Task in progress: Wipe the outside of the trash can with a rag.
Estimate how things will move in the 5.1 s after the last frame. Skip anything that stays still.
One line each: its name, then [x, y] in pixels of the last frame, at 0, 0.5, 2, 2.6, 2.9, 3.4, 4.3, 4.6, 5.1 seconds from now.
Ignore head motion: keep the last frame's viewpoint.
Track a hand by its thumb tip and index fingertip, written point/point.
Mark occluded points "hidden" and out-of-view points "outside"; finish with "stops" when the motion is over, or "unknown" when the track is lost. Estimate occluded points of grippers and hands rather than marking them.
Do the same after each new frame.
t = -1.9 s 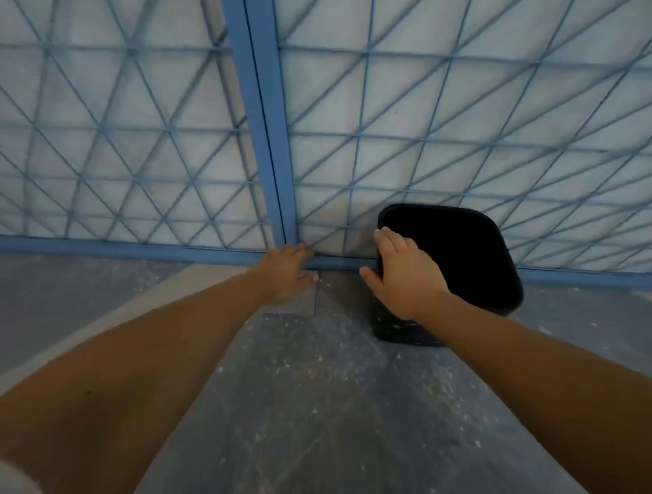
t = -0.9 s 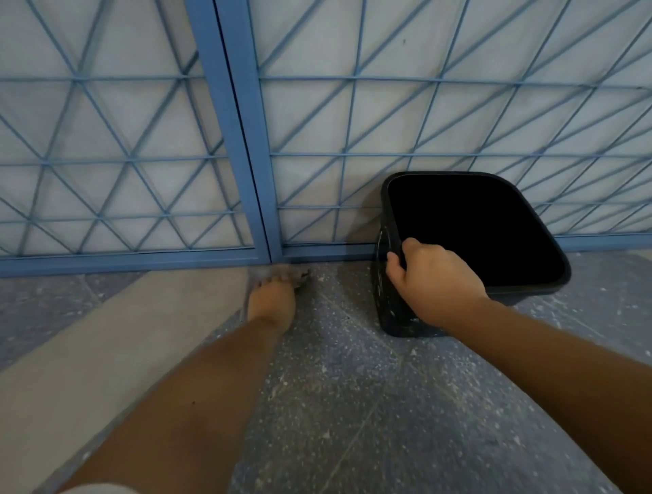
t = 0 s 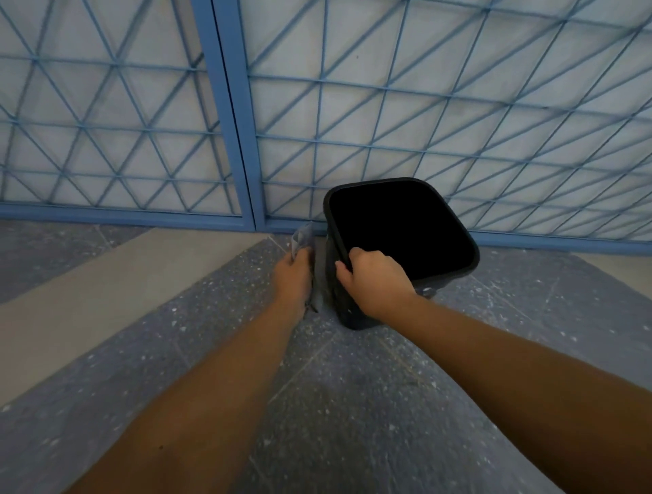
black trash can: [399, 242] [395, 240] [390, 235] [388, 239] [388, 239] [385, 239] stops
gray rag: [305, 257] [322, 264] [305, 224] [301, 229] [301, 227] [301, 224] [298, 222] stops
left hand: [307, 251]/[319, 255] [318, 255]/[348, 247] [320, 243]/[343, 240] [317, 243]/[342, 240] [318, 234]/[342, 233] [318, 239]/[335, 234] [314, 237]/[337, 235] [314, 227]/[330, 231] [313, 231]/[331, 232]
right hand: [337, 260]/[354, 267] [340, 282]/[362, 282] [328, 273]/[350, 278] [327, 280]/[351, 283] [329, 282]/[354, 287] [326, 281]/[351, 285] [325, 283]/[348, 288] stops

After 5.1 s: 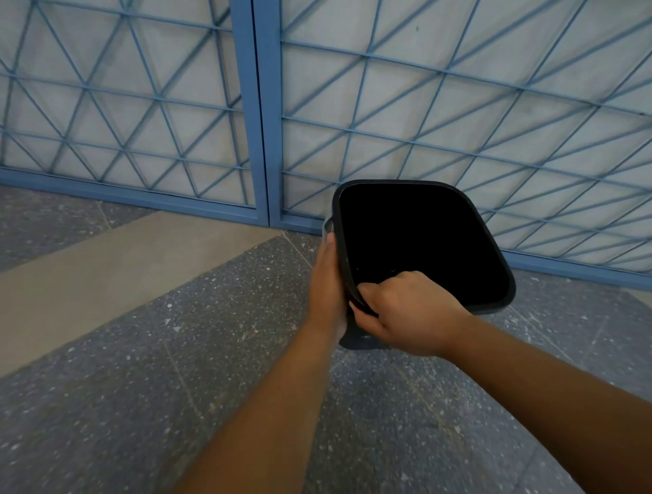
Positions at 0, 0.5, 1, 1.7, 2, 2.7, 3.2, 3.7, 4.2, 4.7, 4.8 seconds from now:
gray rag: [328, 228] [325, 238] [326, 239] [325, 230] [327, 229] [326, 234] [328, 231] [327, 252] [333, 255] [328, 245] [327, 224]
left hand: [336, 236]/[357, 238] [329, 242]/[356, 249] [328, 247]/[355, 248] [326, 239]/[356, 243] [329, 238]/[360, 240] [330, 244]/[362, 244] [338, 239]/[359, 243] [333, 257]/[353, 256] [341, 259]/[354, 253] [333, 242]/[353, 248] [331, 227]/[354, 232]

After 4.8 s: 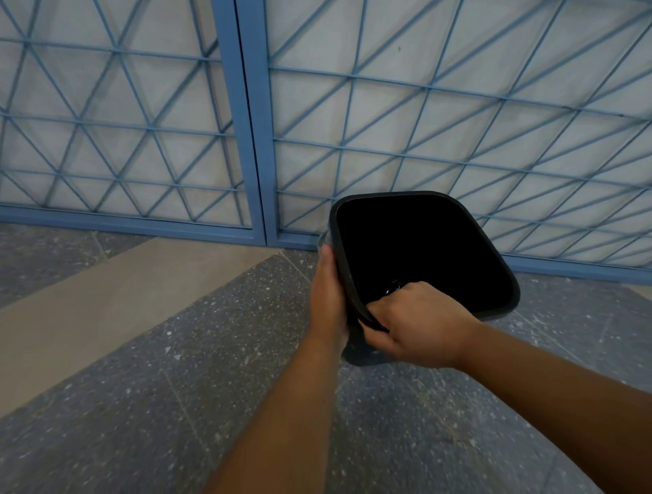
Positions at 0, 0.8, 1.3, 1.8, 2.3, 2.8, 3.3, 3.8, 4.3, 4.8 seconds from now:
black trash can: [421, 264] [419, 264] [418, 264] [417, 263] [418, 264] [418, 262] [418, 263] [418, 262] [416, 261] [400, 269]
gray rag: [325, 240] [322, 248] [325, 247] [323, 237] [322, 244] [322, 250] [322, 240] [325, 261] [324, 259] [278, 297]
left hand: [328, 243]/[351, 246] [326, 248]/[352, 251] [332, 248]/[359, 253] [329, 234]/[348, 237] [325, 245]/[350, 249] [329, 261]/[356, 260] [330, 249]/[356, 250] [330, 261]/[349, 260] [333, 264]/[356, 266] [267, 280]/[281, 276]
right hand: [357, 322]/[381, 331] [359, 324]/[386, 332] [359, 323]/[388, 331] [360, 323]/[390, 332] [360, 324]/[391, 332] [357, 324]/[389, 332] [359, 324]/[391, 330] [360, 323]/[393, 330] [359, 323]/[391, 331] [358, 323]/[397, 330]

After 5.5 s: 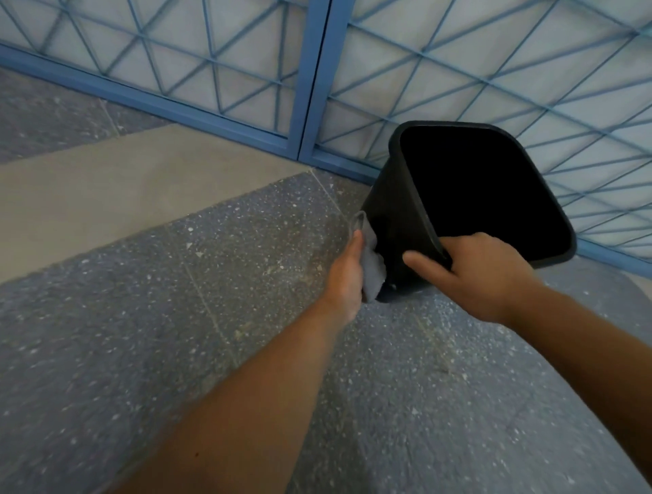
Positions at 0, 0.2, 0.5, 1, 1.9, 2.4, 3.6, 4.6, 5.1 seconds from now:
black trash can: [466, 206] [470, 203] [484, 198] [501, 206] [497, 209] [498, 208] [502, 208] [506, 211] [507, 211]
gray rag: [370, 259] [373, 239] [383, 219] [378, 227] [375, 224] [385, 217] [385, 207] [374, 219] [381, 203]
left hand: [359, 227]/[372, 238] [370, 217]/[362, 216] [383, 214]/[381, 211] [394, 217]/[385, 221] [379, 211]/[380, 218] [388, 215]/[393, 202] [392, 203]/[396, 207] [380, 216]/[391, 219] [393, 201]/[396, 203]
right hand: [409, 254]/[442, 276] [417, 251]/[452, 280] [423, 244]/[458, 272] [432, 255]/[465, 282] [429, 256]/[466, 283] [430, 257]/[465, 283] [426, 251]/[461, 279] [428, 252]/[469, 277] [428, 253]/[464, 279]

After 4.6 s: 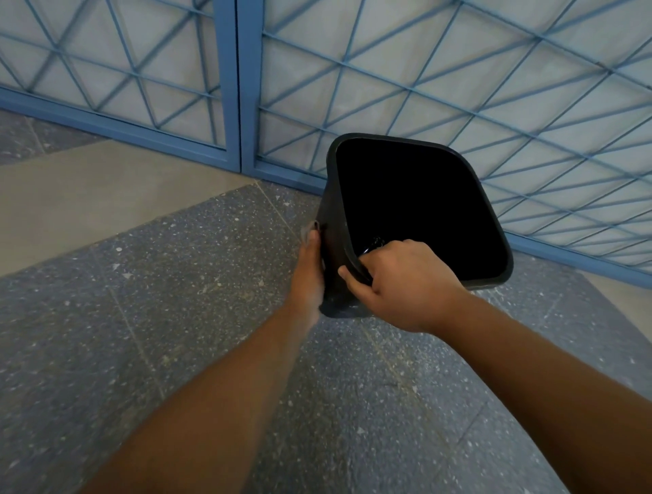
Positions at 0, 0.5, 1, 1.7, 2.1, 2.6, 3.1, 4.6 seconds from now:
gray rag: [313, 230] [317, 214] [316, 211] [315, 204] [312, 224] [315, 204] [314, 221] [311, 277]
left hand: [315, 227]/[333, 229] [323, 211]/[335, 213] [317, 207]/[341, 216] [320, 198]/[337, 209] [319, 219]/[333, 227] [320, 202]/[341, 215] [315, 217]/[335, 223] [313, 272]/[318, 260]

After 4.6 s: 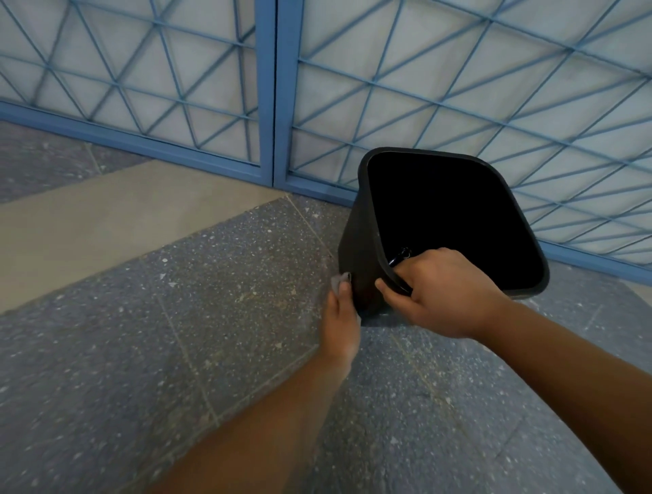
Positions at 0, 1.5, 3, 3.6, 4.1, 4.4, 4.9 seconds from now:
black trash can: [440, 230] [445, 257] [433, 221] [430, 223] stops
gray rag: [342, 286] [313, 268] [341, 191] [342, 214] [341, 193] [339, 188] [336, 199]
left hand: [345, 281]/[349, 270] [304, 243]/[314, 245] [347, 193]/[357, 187] [345, 212]/[348, 201] [342, 202]/[359, 196] [342, 190]/[358, 190] [337, 191]/[360, 196]
right hand: [374, 281]/[413, 301] [392, 285]/[422, 302] [361, 274]/[387, 286] [366, 279]/[394, 292] [366, 280]/[394, 293] [366, 281]/[396, 297] [361, 278]/[396, 295]

